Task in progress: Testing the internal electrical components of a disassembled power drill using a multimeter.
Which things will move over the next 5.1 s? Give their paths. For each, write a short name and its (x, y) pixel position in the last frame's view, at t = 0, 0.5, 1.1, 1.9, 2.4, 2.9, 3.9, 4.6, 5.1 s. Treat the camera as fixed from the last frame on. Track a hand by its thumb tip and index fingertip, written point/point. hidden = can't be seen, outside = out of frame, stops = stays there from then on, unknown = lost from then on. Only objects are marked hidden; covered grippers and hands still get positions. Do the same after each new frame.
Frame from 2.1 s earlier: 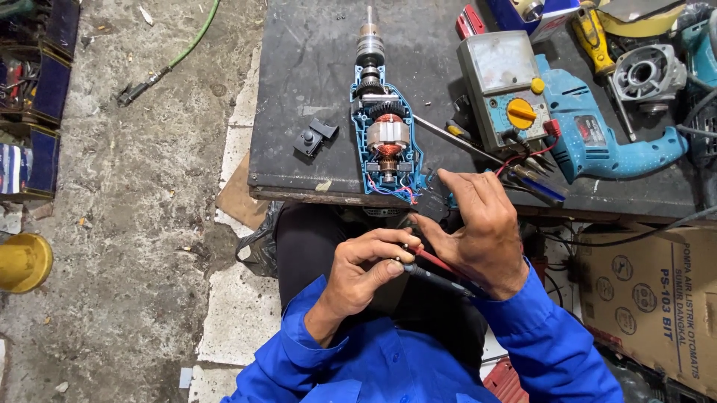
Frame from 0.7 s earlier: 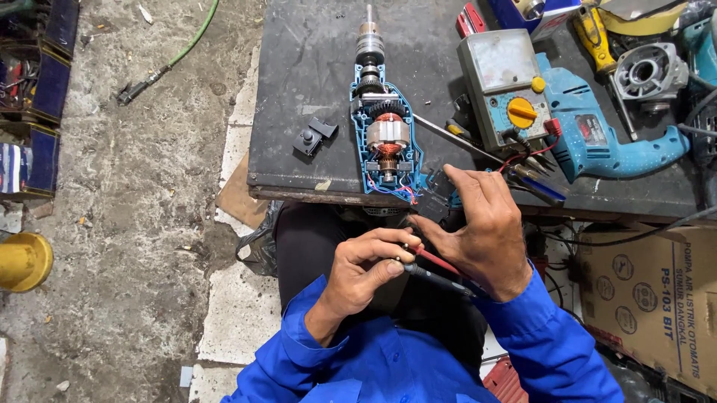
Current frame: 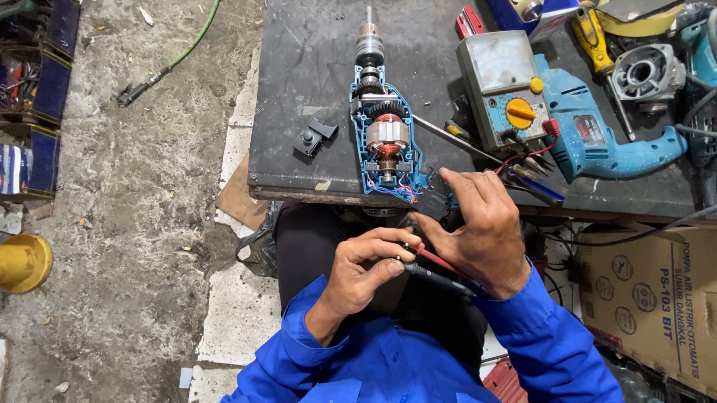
red and black multimeter probes: (437, 270) (447, 270) (453, 252) (431, 269) (435, 272) stops
black two-pin power plug: (399, 251) (409, 251) (419, 237) (394, 253) stops
left hand: (404, 263)/(411, 257) (413, 266)/(421, 259) (423, 250)/(431, 242) (398, 266)/(405, 259) stops
right hand: (413, 211)/(442, 174) (440, 191)/(440, 171) (434, 174)/(441, 193) (416, 227)/(445, 175) (418, 213)/(449, 171) (416, 211)/(442, 177) (415, 212)/(441, 170) (417, 209)/(440, 167) (418, 212)/(449, 168)

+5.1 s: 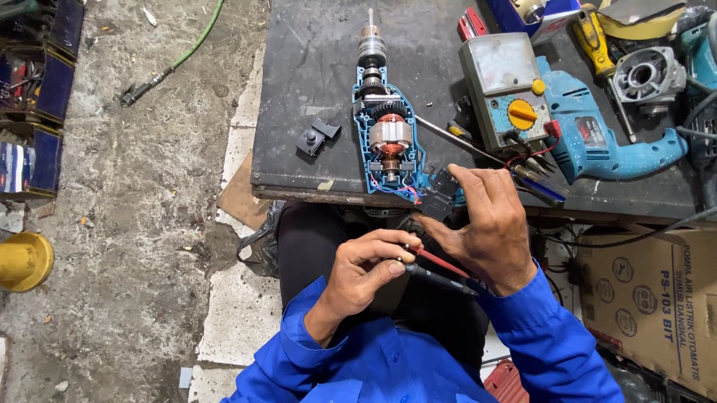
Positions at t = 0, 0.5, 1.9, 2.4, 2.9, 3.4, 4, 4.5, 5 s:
red and black multimeter probes: (439, 271) (440, 270) (439, 269) (439, 269) (440, 270) (440, 270) (441, 270) (441, 270) (455, 265)
black two-pin power plug: (400, 252) (401, 251) (400, 252) (400, 251) (401, 252) (401, 252) (402, 252) (401, 252) (419, 246)
left hand: (405, 266)/(412, 260) (405, 265)/(412, 259) (405, 265)/(412, 259) (406, 265)/(413, 258) (405, 266)/(412, 260) (406, 265)/(413, 259) (406, 265)/(413, 259) (408, 266)/(413, 259) (423, 260)/(430, 253)
right hand: (421, 211)/(452, 168) (419, 210)/(450, 172) (416, 210)/(446, 170) (416, 210)/(443, 179) (415, 209)/(443, 180) (418, 211)/(449, 167) (417, 210)/(446, 177) (418, 212)/(449, 170) (459, 184)/(454, 175)

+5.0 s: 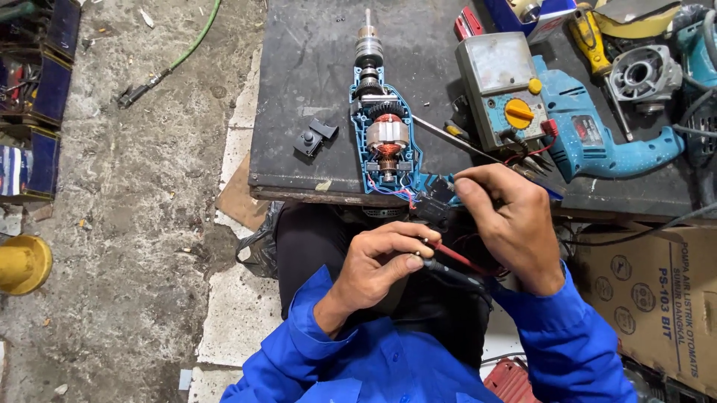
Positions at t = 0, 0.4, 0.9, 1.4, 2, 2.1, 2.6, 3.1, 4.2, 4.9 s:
red and black multimeter probes: (454, 264) (455, 251) (454, 248) (453, 246) (454, 245) (453, 245) (451, 246) (434, 262) stops
black two-pin power plug: (418, 245) (421, 233) (421, 230) (421, 228) (422, 229) (421, 229) (418, 229) (395, 241) stops
left hand: (422, 259)/(429, 252) (426, 244)/(433, 238) (426, 243)/(433, 235) (427, 240)/(433, 233) (427, 241)/(433, 233) (426, 241)/(432, 233) (424, 242)/(431, 235) (398, 252)/(407, 248) stops
right hand: (458, 183)/(452, 174) (448, 190)/(450, 189) (452, 187)/(446, 181) (449, 189)/(444, 182) (458, 183)/(450, 176) (461, 185)/(449, 175) (443, 207)/(451, 163) (417, 221)/(447, 159) (421, 205)/(456, 160) (419, 211)/(453, 165)

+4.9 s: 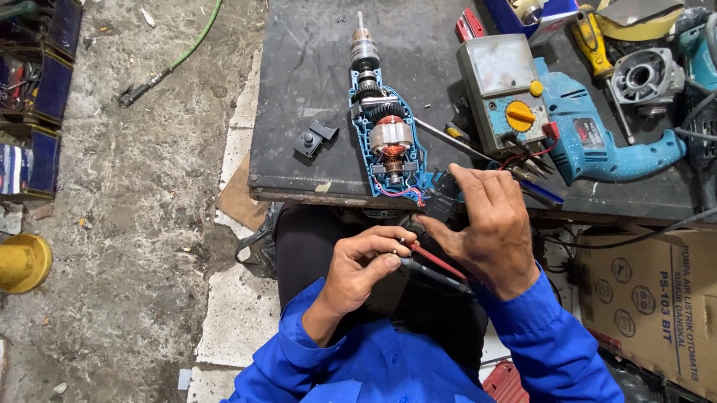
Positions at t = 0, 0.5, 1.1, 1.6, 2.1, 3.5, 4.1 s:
red and black multimeter probes: (437, 269) (455, 259) (455, 247) stops
black two-pin power plug: (395, 245) (420, 239) (421, 228) stops
left hand: (401, 258)/(407, 252) (424, 251)/(432, 246) (426, 240)/(433, 233) stops
right hand: (418, 213)/(452, 167) (469, 192)/(458, 177) (463, 182)/(460, 182) (459, 185)/(456, 181) (461, 186)/(452, 180) (462, 188)/(454, 176) (455, 185)/(451, 173)

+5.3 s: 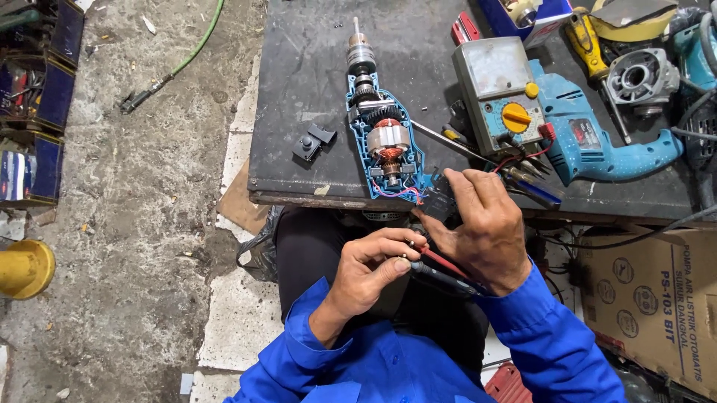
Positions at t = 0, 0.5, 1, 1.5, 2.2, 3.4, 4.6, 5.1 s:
red and black multimeter probes: (444, 271) (442, 271) (443, 271) (442, 270) (441, 271) (439, 270) (451, 251) (442, 265)
black two-pin power plug: (406, 249) (404, 249) (405, 248) (404, 249) (404, 248) (402, 249) (418, 232) (404, 243)
left hand: (411, 263)/(417, 257) (410, 263)/(416, 257) (410, 263)/(416, 257) (409, 264)/(416, 258) (410, 262)/(416, 256) (409, 264)/(415, 258) (421, 244)/(429, 241) (406, 254)/(415, 250)
right hand: (420, 205)/(447, 171) (421, 206)/(449, 165) (420, 209)/(452, 164) (418, 210)/(446, 172) (417, 207)/(448, 167) (415, 208)/(443, 176) (440, 193)/(430, 181) (432, 223)/(462, 181)

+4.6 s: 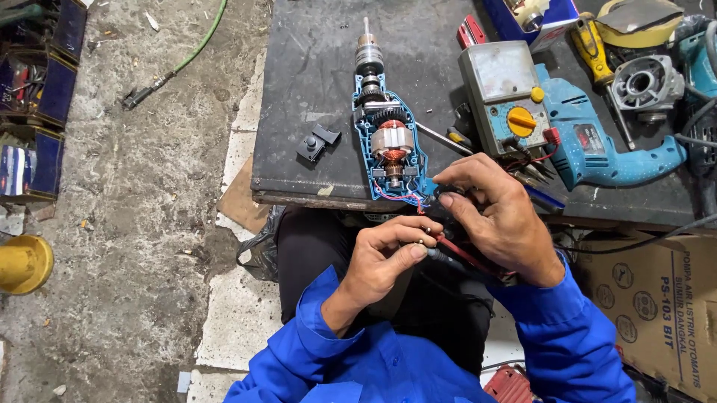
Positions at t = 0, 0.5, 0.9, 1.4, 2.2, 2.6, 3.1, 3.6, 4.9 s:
red and black multimeter probes: (455, 255) (446, 269) (441, 275) (442, 277) (442, 276) (443, 277) (443, 278) (442, 278) (565, 243)
black two-pin power plug: (422, 235) (408, 246) (400, 250) (401, 253) (402, 252) (402, 253) (402, 254) (402, 253) (408, 255)
left hand: (425, 247)/(433, 244) (410, 257)/(419, 253) (403, 261)/(411, 259) (405, 265)/(413, 261) (408, 265)/(414, 261) (408, 266)/(414, 262) (408, 268)/(414, 263) (408, 268)/(414, 263) (413, 268)/(421, 263)
right hand: (444, 196)/(435, 184) (436, 227)/(467, 185) (428, 224)/(456, 178) (421, 217)/(458, 167) (419, 216)/(449, 180) (422, 217)/(452, 171) (421, 217)/(453, 173) (419, 218)/(448, 183) (544, 236)/(551, 223)

